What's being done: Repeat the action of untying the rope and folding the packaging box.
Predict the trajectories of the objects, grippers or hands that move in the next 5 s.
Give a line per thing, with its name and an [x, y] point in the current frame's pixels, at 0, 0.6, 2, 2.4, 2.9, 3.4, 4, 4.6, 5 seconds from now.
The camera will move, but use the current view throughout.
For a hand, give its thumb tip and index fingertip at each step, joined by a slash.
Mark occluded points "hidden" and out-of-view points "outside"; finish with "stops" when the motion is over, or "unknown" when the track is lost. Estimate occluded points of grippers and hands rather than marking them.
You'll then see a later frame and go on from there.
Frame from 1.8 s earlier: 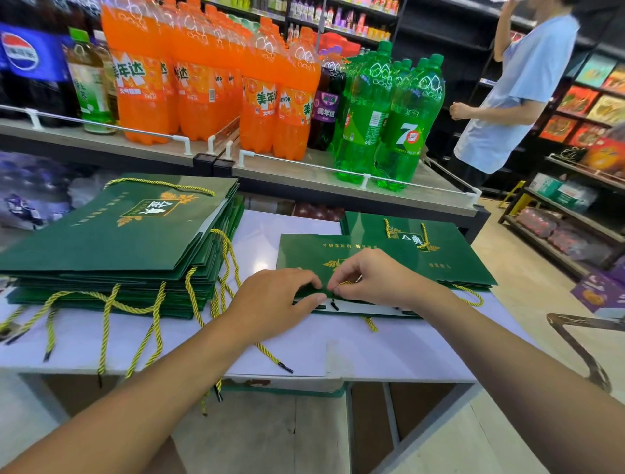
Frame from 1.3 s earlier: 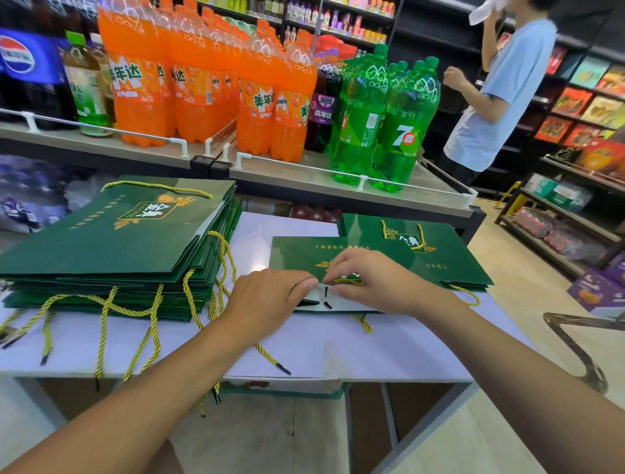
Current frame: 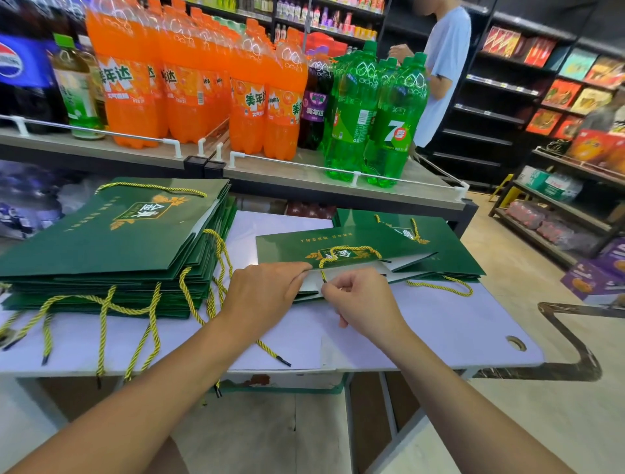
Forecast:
green paper gift bag with yellow rope handles: [340, 257] [325, 265] [334, 301] [331, 302] [338, 298] [375, 250] [428, 213] [416, 238] [420, 234]
left hand: [303, 271]/[307, 270] [309, 286]/[303, 259] [321, 298]/[307, 264] [320, 298]/[306, 265] [319, 290]/[307, 260] [300, 243]/[284, 217] [363, 221]/[360, 223] [354, 244]/[349, 250] [355, 234]/[341, 224]
right hand: [331, 288]/[335, 309] [342, 264]/[324, 256] [336, 298]/[354, 266] [336, 298]/[354, 267] [400, 296]/[411, 285] [453, 248]/[447, 225] [465, 220]/[470, 213] [449, 248]/[454, 241] [448, 234]/[452, 229]

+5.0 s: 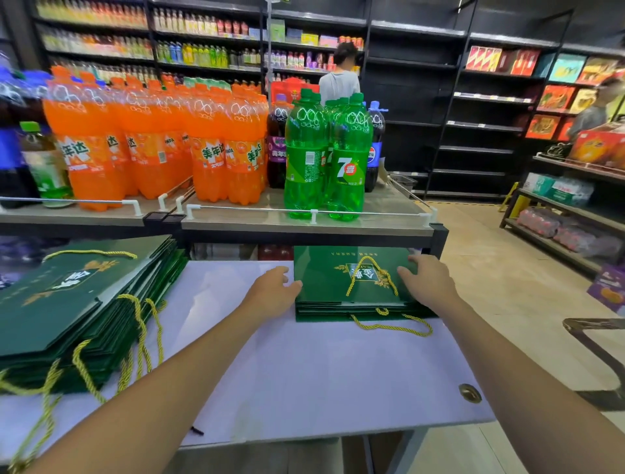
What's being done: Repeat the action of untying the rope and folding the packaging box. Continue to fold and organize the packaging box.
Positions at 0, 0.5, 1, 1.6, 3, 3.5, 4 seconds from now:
green paper gift bag with yellow rope handles: [54, 288] [54, 288] [82, 298] [206, 269] [297, 333] [298, 335] [292, 338]
left hand: [297, 279]/[288, 268] [160, 274]/[164, 244] [97, 309]/[117, 284] [157, 293]/[162, 267] [228, 375]/[243, 342] [232, 391]/[242, 343] [227, 394]/[240, 352]
right hand: [400, 268]/[407, 261] [223, 272]/[226, 253] [134, 285]/[144, 302] [242, 266]/[217, 268] [295, 327]/[296, 334] [272, 347]/[268, 332] [247, 365]/[240, 367]

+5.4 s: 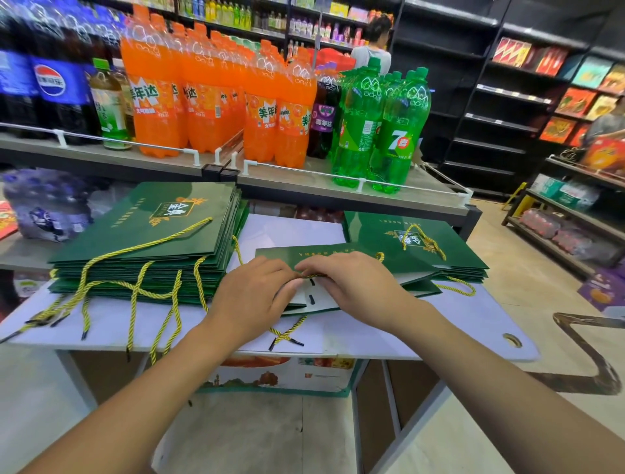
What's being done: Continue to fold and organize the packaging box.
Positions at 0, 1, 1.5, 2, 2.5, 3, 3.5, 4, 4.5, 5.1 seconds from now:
green paper gift bag with yellow rope handles: [342, 269] [328, 269] [321, 279] [329, 281] [335, 283] [332, 288] [338, 287] [334, 286] [349, 193] [318, 163]
left hand: [296, 275]/[296, 278] [291, 276]/[292, 281] [294, 289]/[296, 271] [297, 296]/[300, 268] [308, 303]/[305, 274] [312, 313]/[309, 279] [311, 308]/[308, 276] [323, 306]/[323, 284] [327, 214]/[351, 179] [296, 149]/[287, 128]
right hand: [317, 276]/[298, 264] [309, 302]/[318, 315] [329, 268]/[315, 256] [329, 239]/[329, 244] [323, 228]/[332, 246] [317, 242]/[342, 263] [341, 222]/[351, 250] [406, 288]/[412, 275] [404, 173]/[399, 166] [378, 210]/[364, 216]

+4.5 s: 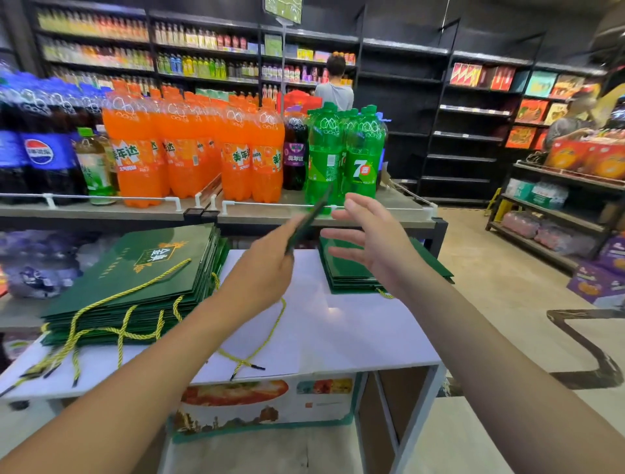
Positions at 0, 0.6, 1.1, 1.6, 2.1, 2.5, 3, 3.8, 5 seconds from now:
green paper gift bag with yellow rope handles: [305, 225] [275, 203] [323, 279] [315, 297] [312, 302] [317, 312] [331, 327] [326, 325] [319, 321]
left hand: [288, 245]/[305, 212] [252, 194]/[244, 178] [273, 273]/[263, 301] [287, 330]/[293, 309] [281, 340]/[285, 311] [288, 353]/[290, 328] [293, 366]/[300, 333] [288, 364]/[293, 343] [279, 339]/[284, 331]
right hand: [345, 204]/[344, 197] [334, 236]/[325, 242] [369, 281]/[367, 275] [335, 312]/[332, 313] [305, 357]/[303, 359] [345, 205]/[344, 207] [332, 214]/[328, 216] [310, 348]/[304, 349] [302, 354]/[298, 364]

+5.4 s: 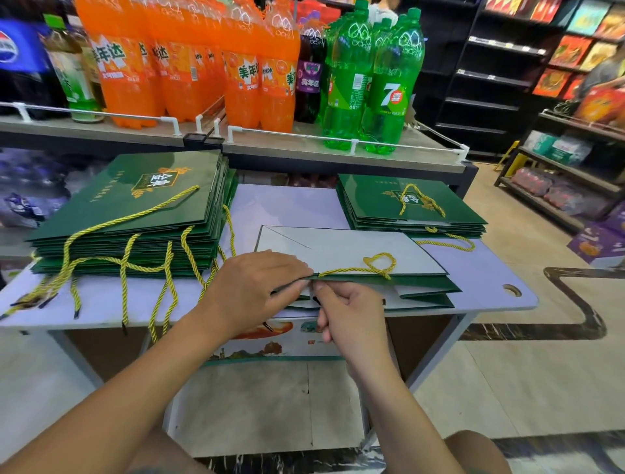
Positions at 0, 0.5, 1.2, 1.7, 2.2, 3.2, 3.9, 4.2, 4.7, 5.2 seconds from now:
green paper gift bag with yellow rope handles: [350, 262] [349, 261] [345, 270] [347, 266] [344, 270] [352, 257] [359, 279] [343, 282] [347, 287] [347, 287]
left hand: [302, 275]/[307, 269] [301, 273]/[306, 266] [300, 271]/[307, 246] [306, 280]/[311, 252] [311, 291]/[315, 258] [315, 262]/[320, 242] [277, 229]/[275, 206] [300, 240]/[300, 205] [332, 282]/[325, 247] [333, 280]/[326, 245]
right hand: [320, 283]/[309, 289] [319, 291]/[312, 296] [333, 273]/[324, 261] [345, 221]/[344, 233] [320, 233]/[349, 247] [398, 284]/[387, 261] [381, 222]/[381, 215] [365, 267]/[371, 236] [356, 286]/[376, 249] [359, 284]/[375, 248]

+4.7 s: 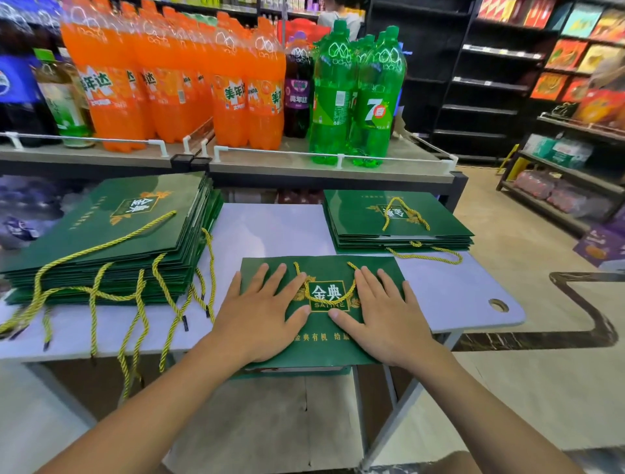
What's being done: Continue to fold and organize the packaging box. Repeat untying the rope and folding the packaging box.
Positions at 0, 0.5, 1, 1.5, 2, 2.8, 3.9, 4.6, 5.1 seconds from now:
green paper gift bag with yellow rope handles: [322, 309] [322, 309] [326, 305] [354, 243] [401, 168] [395, 212] stops
green paper gift bag with yellow rope handles: [109, 218] [109, 218] [109, 218] [109, 218] [109, 218] [109, 218] [125, 219] [161, 221] [139, 217]
left hand: [307, 305]/[303, 267] [308, 302]/[304, 265] [304, 295]/[293, 262] [272, 236]/[264, 201] [333, 174]/[333, 167] [344, 214]/[342, 214] [205, 235]/[180, 203] [185, 266]/[197, 212] [157, 238]/[161, 189]
right hand: [333, 308]/[357, 267] [334, 306]/[356, 266] [382, 283]/[404, 260] [447, 231]/[436, 202] [455, 153]/[457, 146] [435, 212]/[434, 208] [301, 261]/[296, 251] [232, 192]/[228, 199] [206, 203]/[208, 216]

